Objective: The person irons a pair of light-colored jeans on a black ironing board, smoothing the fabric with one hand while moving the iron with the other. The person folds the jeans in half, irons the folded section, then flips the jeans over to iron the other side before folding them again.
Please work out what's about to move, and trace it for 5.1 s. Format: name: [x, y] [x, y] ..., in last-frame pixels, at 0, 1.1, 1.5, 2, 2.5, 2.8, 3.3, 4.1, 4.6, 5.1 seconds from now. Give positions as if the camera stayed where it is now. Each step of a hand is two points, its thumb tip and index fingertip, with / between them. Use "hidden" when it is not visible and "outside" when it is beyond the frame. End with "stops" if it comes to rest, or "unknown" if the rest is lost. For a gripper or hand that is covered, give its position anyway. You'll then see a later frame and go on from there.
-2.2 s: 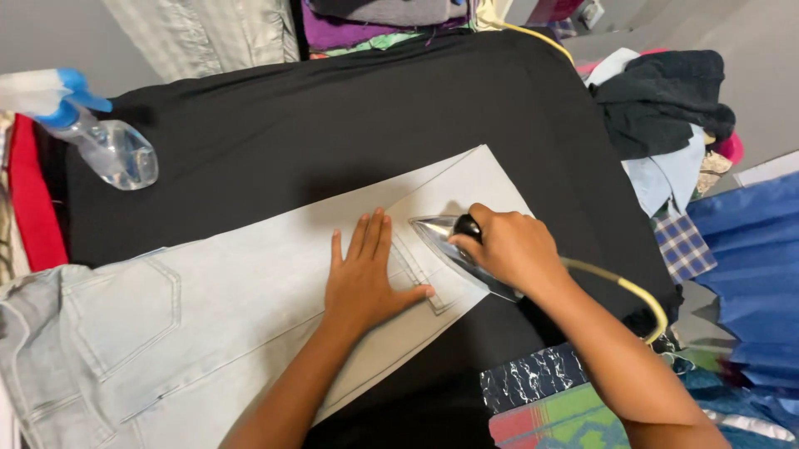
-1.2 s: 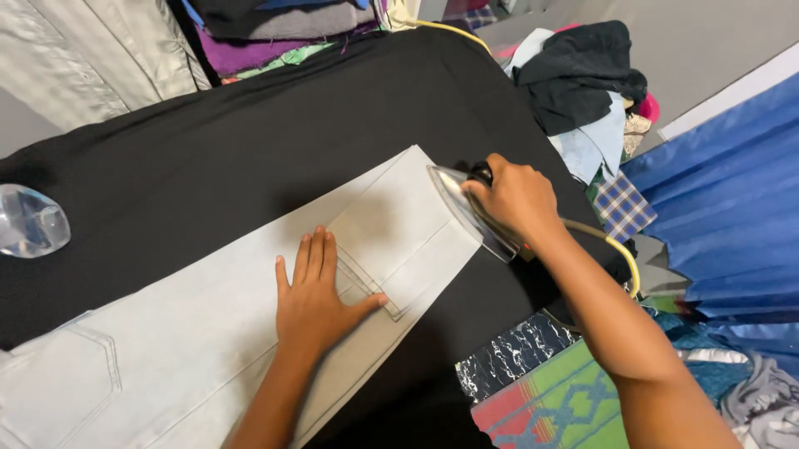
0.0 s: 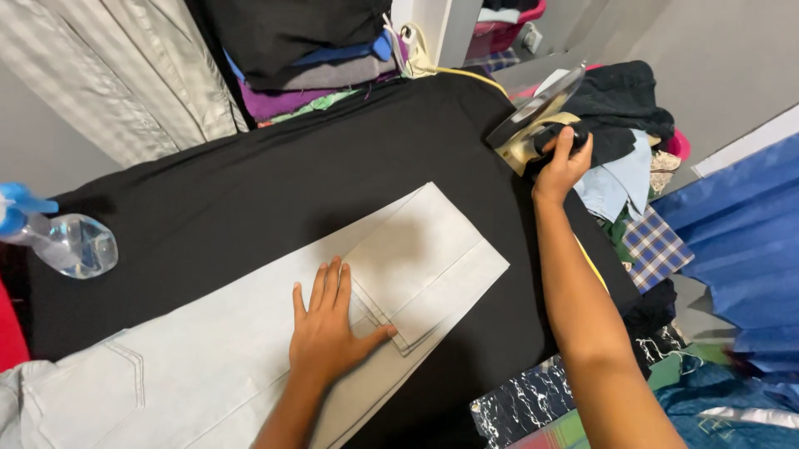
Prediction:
light blue jeans: [250, 345] [269, 366] [339, 336] [346, 344] [241, 433] [245, 437] [261, 419] [275, 404] [286, 386] [344, 342]
left hand: [398, 331]/[343, 266] [386, 327]/[339, 271] [437, 315]/[401, 265] [456, 315]/[421, 275] [272, 409]/[282, 411] outside/[166, 441] outside [301, 291]/[287, 257] [348, 253]/[338, 254] [381, 190]/[366, 204]
right hand: [571, 130]/[563, 134] [461, 223]/[459, 220] [524, 208]/[534, 197] [539, 236]/[533, 213] outside outside outside/[336, 441] [424, 418]/[409, 365] [426, 402]/[407, 358] [492, 351]/[463, 320]

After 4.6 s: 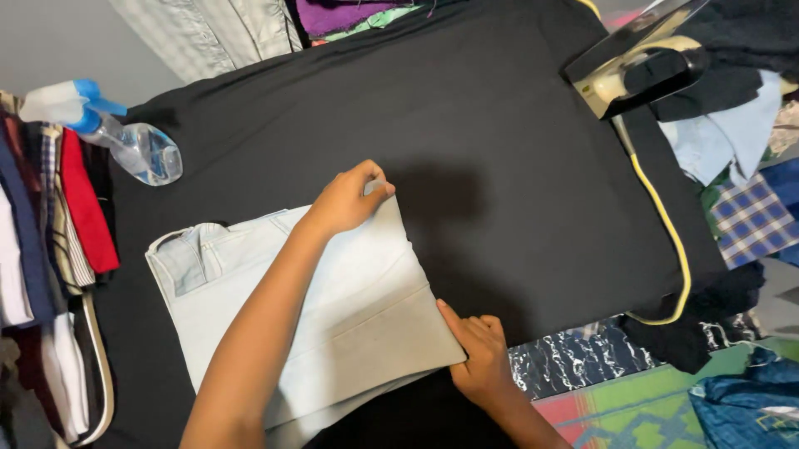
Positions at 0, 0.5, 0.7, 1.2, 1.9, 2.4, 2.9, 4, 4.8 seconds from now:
light blue jeans: [318, 309] [379, 275] [405, 265] [380, 253] [386, 248] [384, 251] [393, 258] [379, 271] [382, 270]
clothes iron with yellow cord: [634, 62] [634, 62] [634, 62] [634, 62] [634, 62] [634, 62] [626, 60] [498, 185] [492, 174]
left hand: [391, 189]/[381, 189] [435, 124]/[417, 138] [470, 119]/[453, 131] [453, 231]/[434, 164] [407, 293]/[363, 228] [389, 297]/[342, 239] [388, 294]/[340, 237] [368, 255]/[330, 207] [342, 280]/[299, 224]
right hand: [453, 347]/[440, 302] [532, 307]/[506, 271] [559, 282]/[541, 254] [501, 264]/[529, 198] [481, 250]/[510, 199] [619, 149]/[672, 128] [662, 48]/[658, 55] [468, 143]/[507, 148] [449, 158]/[480, 149]

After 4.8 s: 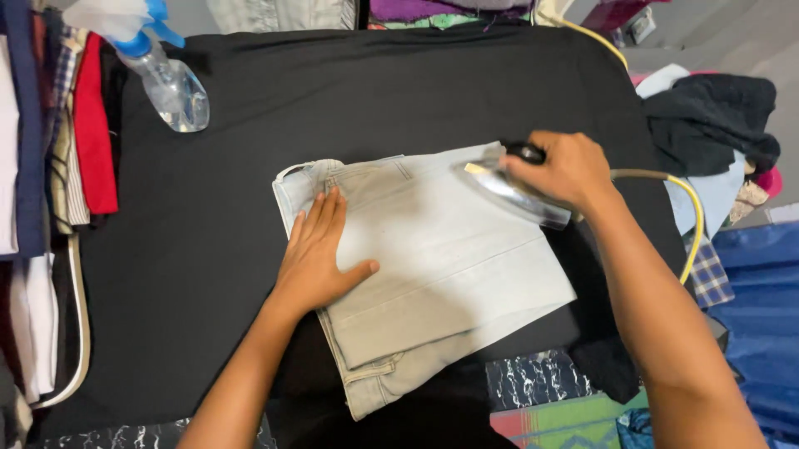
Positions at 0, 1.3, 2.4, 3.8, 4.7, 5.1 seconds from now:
light blue jeans: [418, 262] [395, 262] [408, 253] [416, 263] stops
clothes iron with yellow cord: [522, 190] [507, 264] [448, 298] [522, 205] [688, 137] [694, 147]
left hand: [378, 265]/[341, 201] [411, 344]/[399, 270] [363, 414]/[354, 355] [394, 268]/[359, 222] [353, 243]/[276, 213] [349, 241]/[272, 211]
right hand: [504, 165]/[532, 163] [490, 288]/[527, 276] [418, 325]/[450, 314] [509, 173]/[541, 174] [737, 135]/[722, 141] [729, 165]/[706, 165]

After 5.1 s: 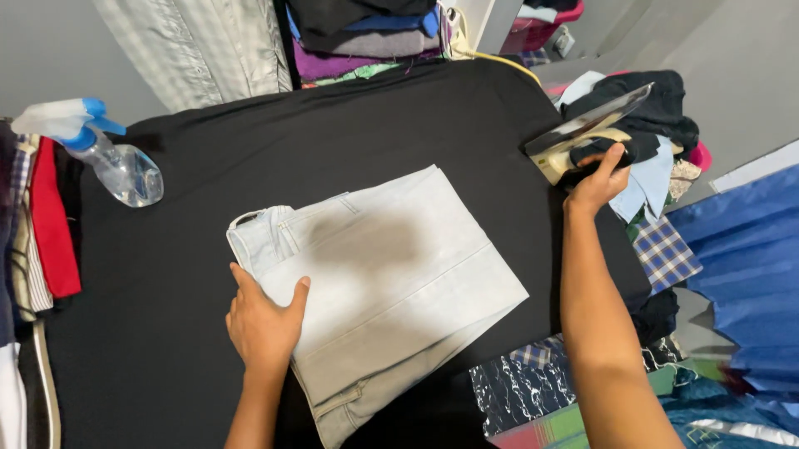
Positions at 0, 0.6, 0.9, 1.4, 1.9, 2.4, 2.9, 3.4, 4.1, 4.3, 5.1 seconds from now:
light blue jeans: [375, 287] [380, 290] [380, 290] [378, 277] [334, 112] [353, 264] [355, 261] [349, 258] [359, 255] [362, 259] [343, 264]
clothes iron with yellow cord: [587, 140] [583, 141] [583, 141] [583, 141] [583, 141] [583, 141] [583, 141] [583, 141] [585, 133] [580, 134] [446, 249]
left hand: [305, 282]/[230, 269] [312, 305]/[266, 290] [302, 303]/[276, 285] [293, 302]/[274, 267] [200, 218]/[152, 180] [309, 344]/[314, 329] [282, 368]/[316, 340] [305, 244]/[271, 208] [350, 248]/[310, 209] [358, 260]/[321, 220] [383, 331]/[326, 267]
right hand: [622, 149]/[607, 152] [554, 197]/[563, 190] [443, 208]/[455, 190] [447, 178]/[448, 169] [522, 89]/[528, 47] [489, 238]/[482, 230] [503, 233]/[502, 209] [442, 263]/[479, 225] [621, 141]/[618, 135] [630, 126]/[612, 145] [432, 243]/[461, 231]

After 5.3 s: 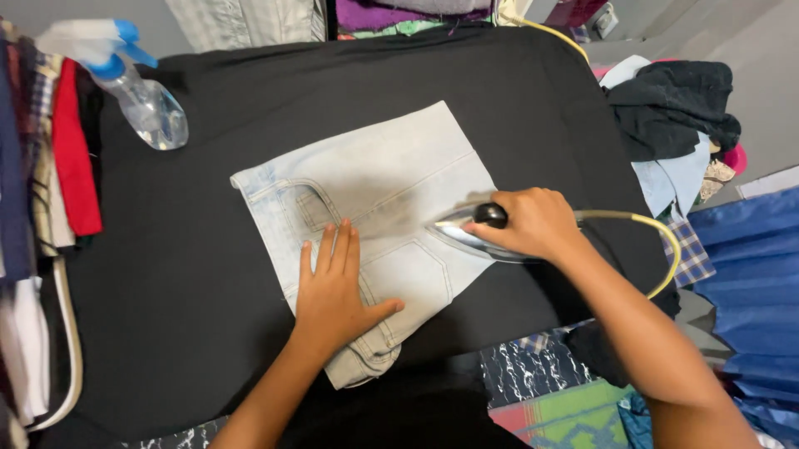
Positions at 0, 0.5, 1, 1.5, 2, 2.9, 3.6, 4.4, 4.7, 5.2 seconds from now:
clothes iron with yellow cord: [489, 233] [443, 253] [430, 209] [404, 156] [427, 140] [468, 138] [464, 155] [529, 155] [508, 198] [537, 208]
left hand: [402, 305]/[353, 232] [384, 329]/[326, 248] [337, 219]/[318, 173] [346, 205]/[300, 159] [353, 201]/[306, 159] [411, 178]/[375, 138] [416, 184]/[376, 138] [413, 179]/[373, 138] [414, 177]/[375, 139] [427, 222]/[401, 175]
right hand: [473, 232]/[502, 220] [421, 255]/[450, 242] [424, 201]/[458, 194] [385, 142]/[415, 136] [408, 112]/[442, 113] [453, 113]/[484, 114] [441, 149]/[460, 134] [508, 127]/[534, 125] [491, 181]/[512, 178] [509, 189]/[536, 192]

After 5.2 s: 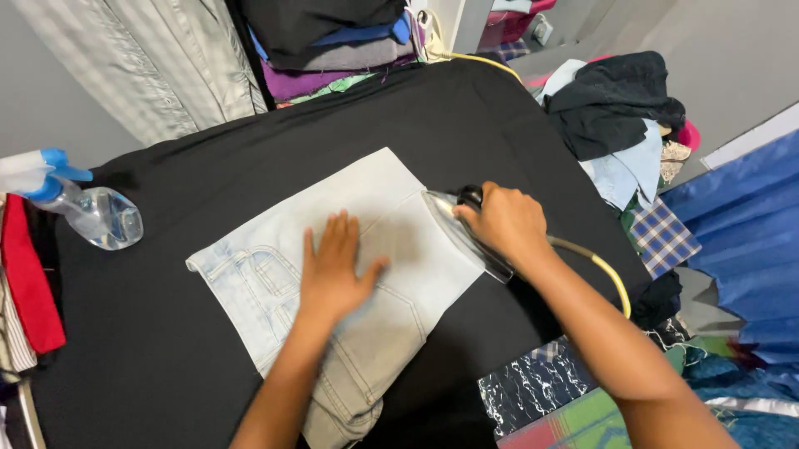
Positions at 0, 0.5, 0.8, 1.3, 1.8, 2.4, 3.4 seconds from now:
light blue jeans: [343, 281] [352, 287] [349, 296] [350, 295] [349, 295] [355, 289] outside
clothes iron with yellow cord: [472, 231] [518, 216] [531, 171] [536, 160] [518, 195] hidden hidden
left hand: [387, 262]/[355, 222] [341, 333]/[313, 301] [299, 346]/[229, 339] [278, 341]/[229, 337] [258, 335]/[246, 353] [254, 345]/[253, 336] outside
right hand: [459, 212]/[486, 209] [512, 180]/[540, 182] [560, 123]/[578, 125] [599, 131]/[597, 139] unknown

